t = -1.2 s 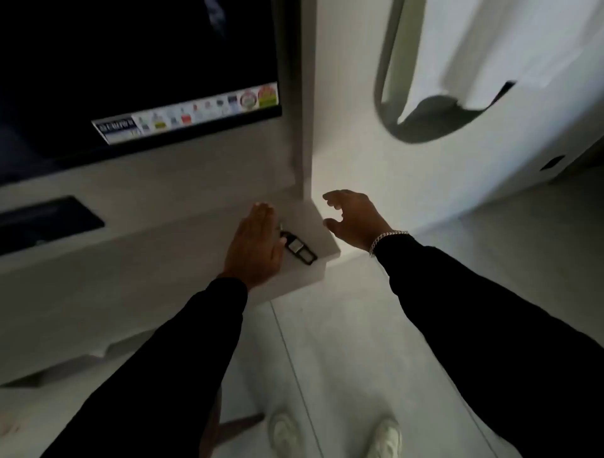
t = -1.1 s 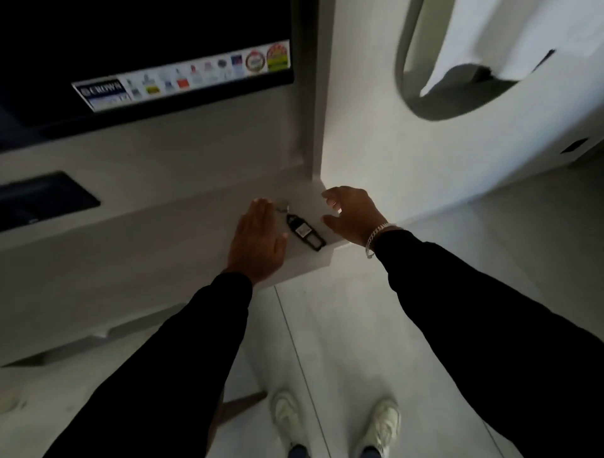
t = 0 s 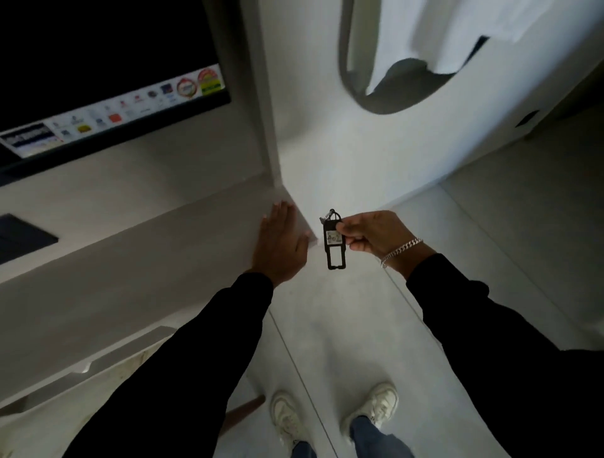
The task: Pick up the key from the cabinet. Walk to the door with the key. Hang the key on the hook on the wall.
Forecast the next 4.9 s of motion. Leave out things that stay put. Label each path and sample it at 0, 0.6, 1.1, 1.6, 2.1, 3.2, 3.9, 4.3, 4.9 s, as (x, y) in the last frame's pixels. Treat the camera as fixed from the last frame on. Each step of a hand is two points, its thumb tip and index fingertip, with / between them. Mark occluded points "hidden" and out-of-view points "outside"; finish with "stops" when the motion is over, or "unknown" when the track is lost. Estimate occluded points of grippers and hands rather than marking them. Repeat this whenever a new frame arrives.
key with black plastic tag: (333, 239) (533, 197) outside outside outside outside outside outside outside
left hand: (306, 233)/(290, 212) (483, 183)/(470, 150) (598, 121)/(601, 91) outside outside outside outside outside outside
right hand: (340, 229)/(340, 228) (535, 188)/(535, 187) outside outside outside outside outside outside outside

